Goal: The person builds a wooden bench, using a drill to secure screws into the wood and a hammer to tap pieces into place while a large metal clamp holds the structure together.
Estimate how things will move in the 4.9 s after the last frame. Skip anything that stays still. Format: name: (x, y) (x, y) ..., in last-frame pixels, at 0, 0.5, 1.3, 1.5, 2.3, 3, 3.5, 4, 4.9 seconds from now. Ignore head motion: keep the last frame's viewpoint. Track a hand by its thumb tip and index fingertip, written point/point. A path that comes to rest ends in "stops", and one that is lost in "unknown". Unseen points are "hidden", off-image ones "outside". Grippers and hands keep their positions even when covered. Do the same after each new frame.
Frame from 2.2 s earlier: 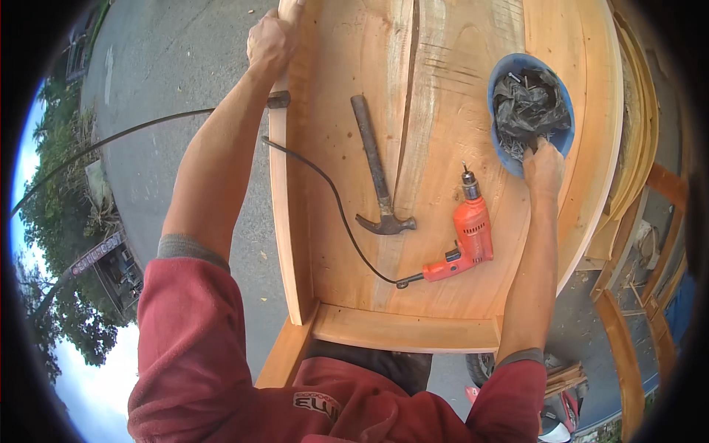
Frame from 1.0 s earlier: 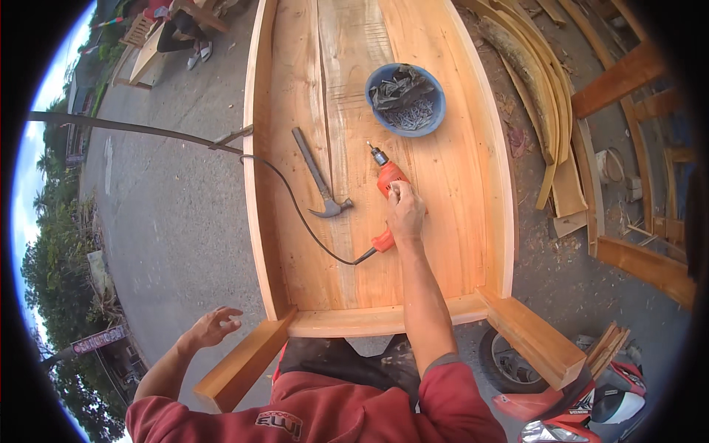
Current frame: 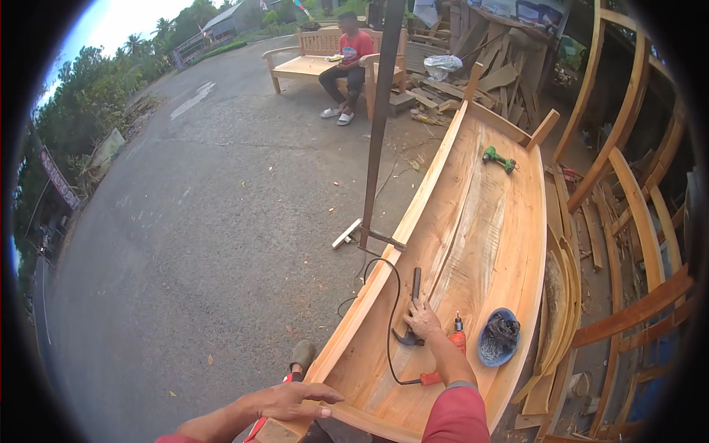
claw hammer: (415, 301) (450, 391) (265, 376) (287, 321) (305, 226) (265, 323) (266, 340) (268, 351) (256, 355)
long metal bar clamp: (379, 127) (379, 127) (379, 127) (386, 123) (327, 133) (240, 248) (217, 275) (220, 279) (210, 343)
left hand: (331, 414)/(339, 399) (352, 408)/(356, 409) (380, 67)/(385, 58) (407, 73)/(427, 81) (350, 59)/(336, 83) (209, 232)/(233, 251) (172, 259)/(213, 277) (169, 266)/(214, 283) (170, 357)/(212, 353)
right hand: (411, 318)/(408, 314) (447, 405)/(457, 406) (270, 376)/(266, 375) (300, 320)/(296, 317) (308, 224)/(317, 221) (266, 322)/(281, 321) (267, 336)/(285, 340) (253, 338)/(271, 358) (243, 347)/(258, 362)

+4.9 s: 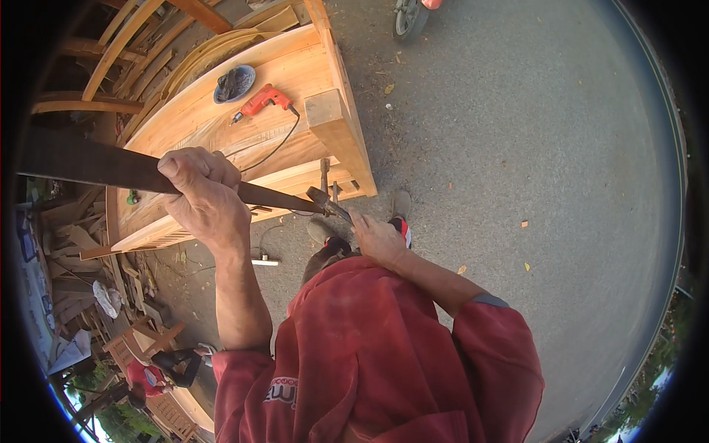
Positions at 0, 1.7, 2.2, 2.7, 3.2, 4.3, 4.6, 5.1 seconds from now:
claw hammer: (342, 214) (341, 206) (352, 193) (363, 59) (310, 63) (311, 79) stops
long metal bar clamp: (199, 183) (200, 213) (190, 254) (244, 316) (335, 242) stops
left hand: (161, 163)/(198, 172) (154, 177)/(192, 198) (171, 199)/(208, 206) (191, 200)/(161, 225) (314, 111)/(284, 127) (293, 111)/(316, 145) (295, 114)/(313, 145) (298, 114)/(306, 139)
right hand: (356, 233)/(355, 211) (356, 217)/(350, 202) (380, 196)/(371, 189) (371, 68)/(368, 68) (316, 87)/(317, 89) (253, 90)/(250, 90) (247, 81)/(245, 81) (308, 151)/(309, 155)

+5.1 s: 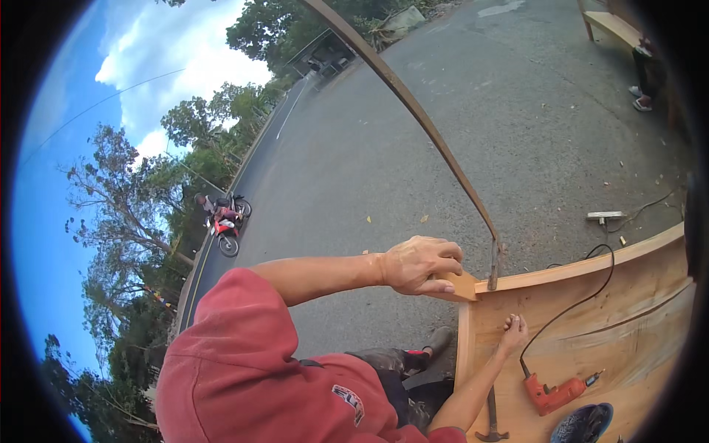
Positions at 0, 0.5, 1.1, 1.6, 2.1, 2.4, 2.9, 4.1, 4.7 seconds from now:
orange corded drill: (557, 394) (557, 394) (557, 394) (557, 394) (563, 390) (577, 400) (513, 355) (513, 322) (516, 316)
left hand: (451, 293)/(455, 271) (445, 292)/(440, 265) (433, 292)/(429, 263) (433, 290)/(430, 262) (442, 288)/(440, 263) (440, 296)/(446, 271) (517, 308)/(523, 317) (515, 291)/(518, 294) (521, 292)/(521, 300)
right hand: (521, 317)/(522, 313) (512, 293)/(511, 291) (507, 289)/(506, 285) (509, 297)/(511, 297) (550, 390)/(549, 389) (555, 406)/(564, 413) (508, 393)/(526, 375) (505, 361)/(521, 331) (502, 352)/(526, 321)

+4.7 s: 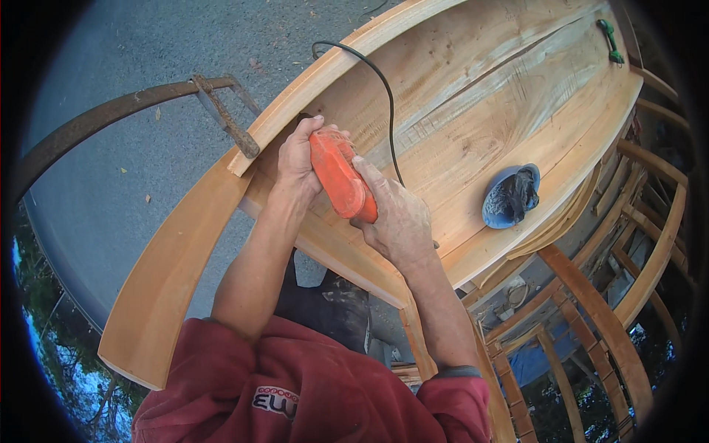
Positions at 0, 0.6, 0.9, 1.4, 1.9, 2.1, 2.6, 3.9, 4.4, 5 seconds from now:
claw hammer: (396, 244) (396, 244) (396, 244) (396, 244) (396, 244) (396, 244) (396, 244) (396, 244) (396, 244) (412, 256)
orange corded drill: (339, 173) (344, 169) (350, 162) (354, 158) (344, 150) (341, 143) (343, 144) (391, 190) (412, 189) (416, 194)
left hand: (319, 119)/(327, 128) (312, 124)/(325, 130) (311, 122)/(329, 127) (306, 121)/(326, 121) (308, 122)/(330, 121) (303, 123)/(325, 120) (300, 121)/(322, 117) (364, 143)/(362, 137) (347, 270)/(350, 238) unknown
right hand: (359, 219)/(361, 162) (371, 210)/(355, 164) (375, 203)/(355, 160) (376, 200)/(349, 157) (376, 194)/(345, 156) (373, 183)/(341, 151) (369, 177)/(337, 148) (418, 214)/(390, 196) (414, 222)/(415, 208) (413, 245)/(409, 247)

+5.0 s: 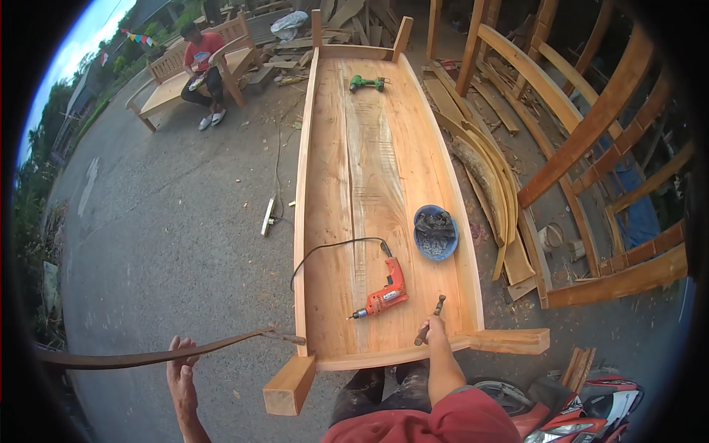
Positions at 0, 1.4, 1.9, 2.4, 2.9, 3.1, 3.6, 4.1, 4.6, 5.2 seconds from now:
claw hammer: (432, 320) (271, 375) (218, 365) (262, 436) (330, 439) (337, 431) (343, 430) (357, 417) (355, 417) (349, 406)
long metal bar clamp: (177, 354) (216, 318) (142, 327) outside outside outside outside outside outside outside
left hand: (192, 372)/(179, 343) (152, 355)/(192, 357) (111, 365)/(142, 361) outside outside outside outside outside outside outside
right hand: (428, 316)/(427, 319) (280, 367)/(273, 368) (214, 362)/(214, 361) outside/(263, 433) (316, 439)/(322, 429) (320, 429)/(327, 417) (328, 430)/(337, 419) (360, 426)/(365, 410) (372, 427)/(364, 415) (361, 417)/(355, 405)

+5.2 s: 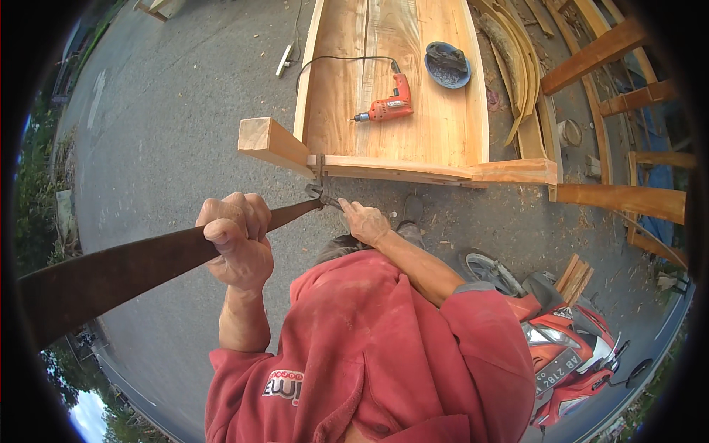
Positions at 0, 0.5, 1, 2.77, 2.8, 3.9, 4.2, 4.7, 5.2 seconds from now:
claw hammer: (336, 204) (334, 200) (319, 205) (424, 146) stops
long metal bar clamp: (211, 240) (213, 237) (211, 241) (297, 206) stops
left hand: (205, 240)/(232, 238) (208, 231)/(234, 234) (206, 238)/(232, 237) (316, 272)/(294, 273) (325, 278)/(306, 278) (392, 119)/(396, 122) (389, 116)/(391, 120) (362, 150)/(361, 150) (353, 153)/(355, 149)
right hand: (346, 219)/(341, 201) (347, 213)/(340, 194) (339, 214)/(334, 199) (441, 112)/(445, 105) (443, 101)/(446, 96) (412, 97)/(414, 102) (393, 115)/(395, 121) (405, 103)/(385, 106) (406, 94)/(382, 89)

